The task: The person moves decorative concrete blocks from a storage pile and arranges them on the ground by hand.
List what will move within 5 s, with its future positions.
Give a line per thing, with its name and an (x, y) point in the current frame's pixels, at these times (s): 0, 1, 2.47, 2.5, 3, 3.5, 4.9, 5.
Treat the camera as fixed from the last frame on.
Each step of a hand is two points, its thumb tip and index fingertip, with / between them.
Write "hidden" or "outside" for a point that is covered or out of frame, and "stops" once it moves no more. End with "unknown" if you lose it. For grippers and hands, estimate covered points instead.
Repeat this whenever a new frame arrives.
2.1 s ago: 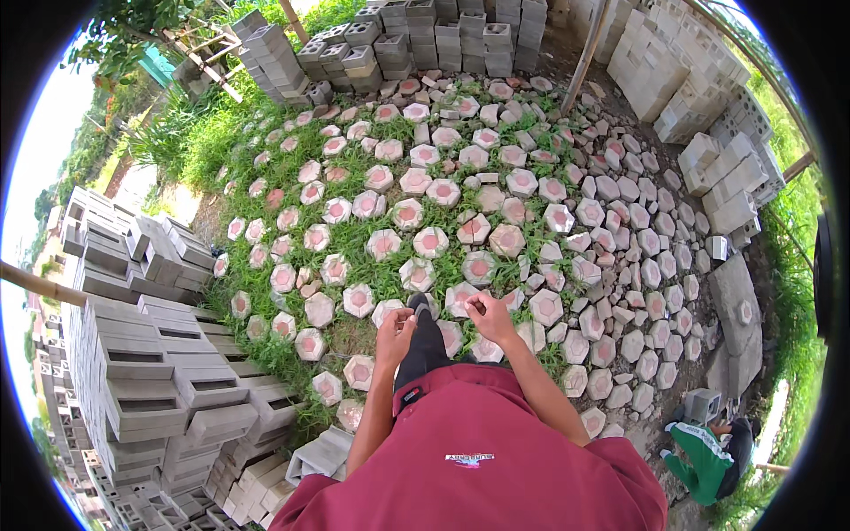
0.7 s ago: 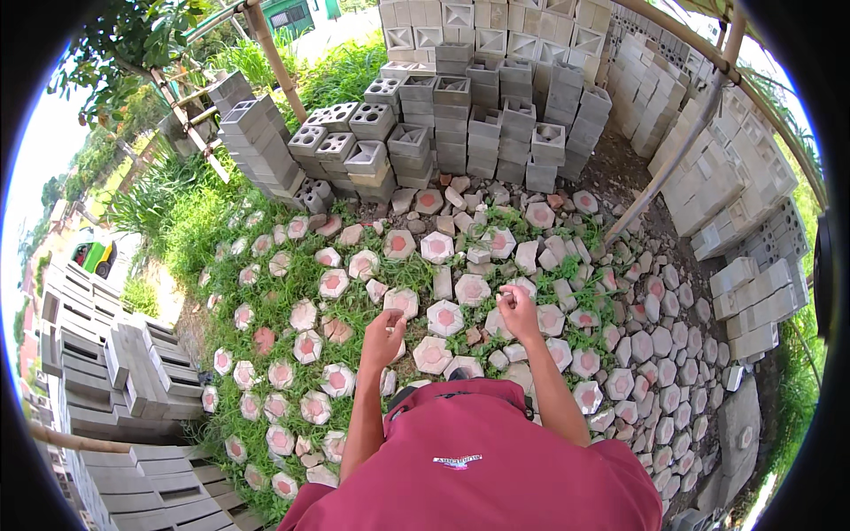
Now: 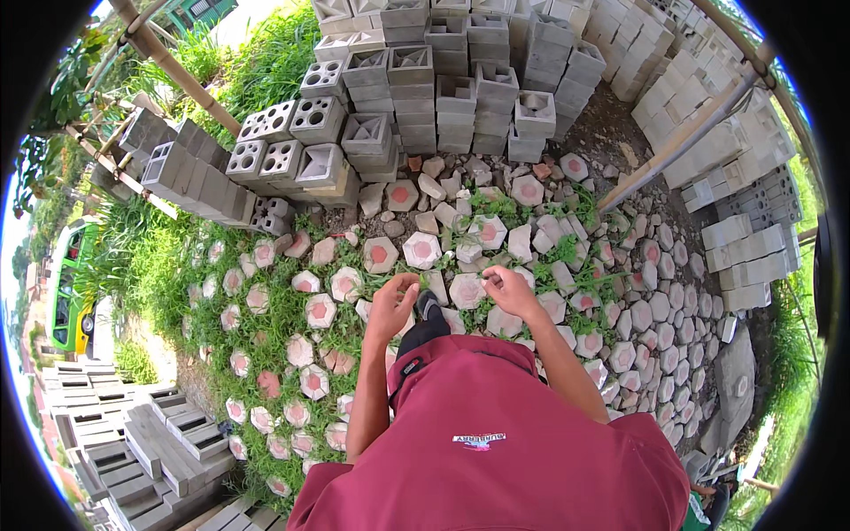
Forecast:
left hand: (415, 286)/(415, 279) (415, 198)/(413, 199) (473, 67)/(473, 70) (474, 68)/(472, 71) (488, 88)/(471, 88) (485, 91)/(473, 87) (478, 91)/(471, 89) (476, 90)/(470, 89)
right hand: (484, 282)/(487, 274) (474, 173)/(477, 174) (497, 59)/(508, 72) (498, 63)/(511, 73) (514, 93)/(525, 91) (515, 96)/(523, 93) stops

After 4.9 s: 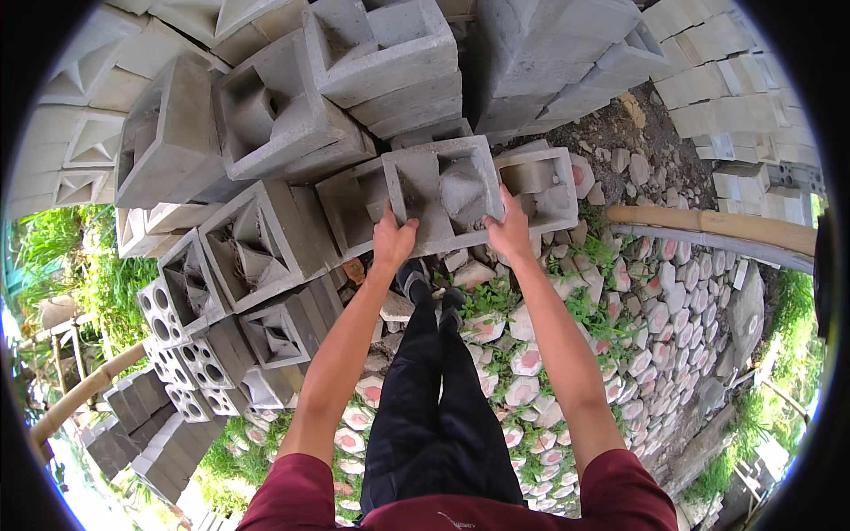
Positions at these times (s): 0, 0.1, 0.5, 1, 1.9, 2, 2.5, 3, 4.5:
square gray decorative concrete block: (444, 194) (447, 208) (442, 269) (438, 335) (480, 527) outside outside outside outside
left hand: (416, 221)/(396, 203) (413, 235)/(397, 216) (405, 295)/(389, 265) (383, 363)/(367, 324) outside/(392, 488) outside/(394, 509) outside/(395, 513) outside outside
right hand: (489, 216)/(504, 187) (490, 229)/(507, 199) (486, 310)/(487, 267) (502, 381)/(500, 319) outside/(576, 444) outside/(575, 449) outside/(582, 472) (655, 487)/(613, 385) outside

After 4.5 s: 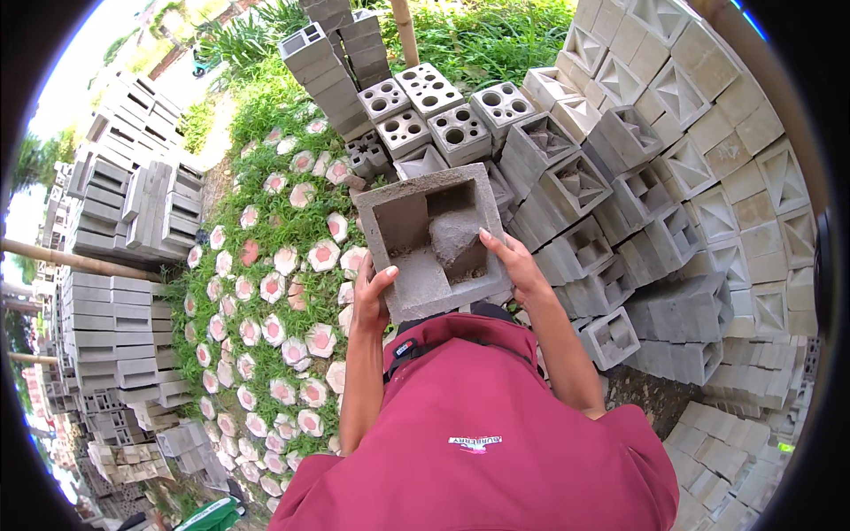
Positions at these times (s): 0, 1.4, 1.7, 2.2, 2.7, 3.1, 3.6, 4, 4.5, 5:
square gray decorative concrete block: (433, 242) (286, 319) (262, 361) (231, 403) (199, 414) (188, 434) (181, 455) (175, 469) (173, 485) (181, 506)
left hand: (392, 273)/(393, 244) (265, 383)/(270, 356) (262, 405)/(262, 398) (234, 430)/(238, 432) (198, 435)/(204, 439) (188, 452)/(194, 453) (180, 475)/(187, 472) (177, 483)/(182, 484) (172, 496)/(180, 498) (183, 518)/(188, 517)
right hand: (487, 235)/(476, 237) (298, 287)/(296, 287) (261, 330)/(263, 330) (215, 375)/(220, 375) (173, 393)/(185, 392) (164, 418)/(176, 412) (164, 440)/(170, 436) (159, 456)/(164, 454) (158, 474)/(164, 472) (168, 497)/(171, 495)

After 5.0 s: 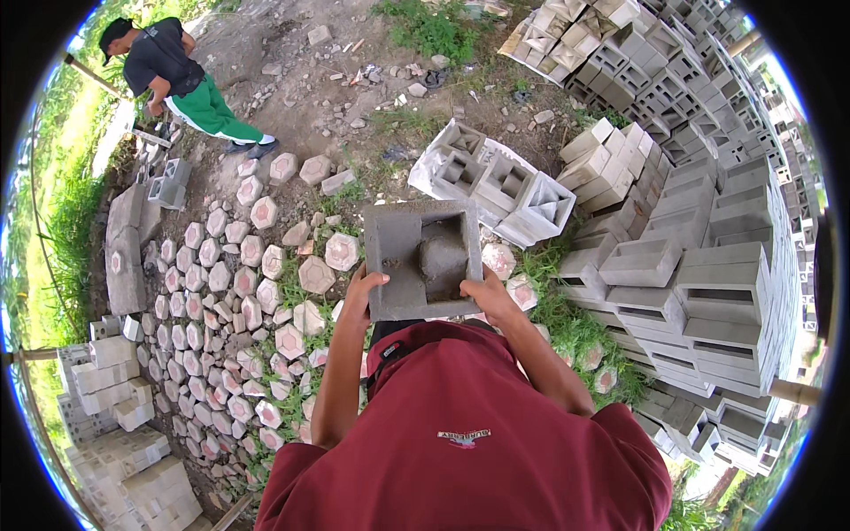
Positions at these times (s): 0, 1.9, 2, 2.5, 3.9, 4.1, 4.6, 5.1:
square gray decorative concrete block: (422, 260) (440, 145) (441, 148) (453, 170) (466, 164) stops
left hand: (383, 279)/(385, 262) (415, 147)/(416, 143) (415, 152)/(416, 148) (432, 176)/(432, 171) (450, 156)/(443, 160) (458, 135)/(451, 138) (460, 133)/(458, 135) (461, 196)/(461, 200)
right hand: (462, 287)/(461, 266) (430, 150)/(425, 160) (432, 154)/(426, 165) (448, 178)/(445, 186) (458, 189)/(456, 191) (466, 184)/(462, 191) (444, 168)/(445, 173) (427, 219)/(430, 235)

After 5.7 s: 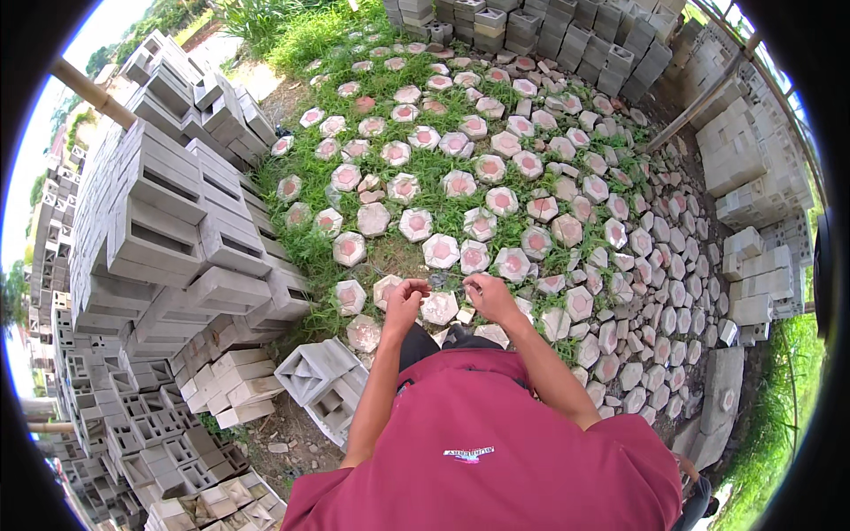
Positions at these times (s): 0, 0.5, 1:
left hand: (418, 293)/(426, 284) (445, 175)/(447, 174) (447, 99)/(450, 99)
right hand: (469, 289)/(468, 282) (487, 177)/(492, 180) (483, 110)/(488, 112)

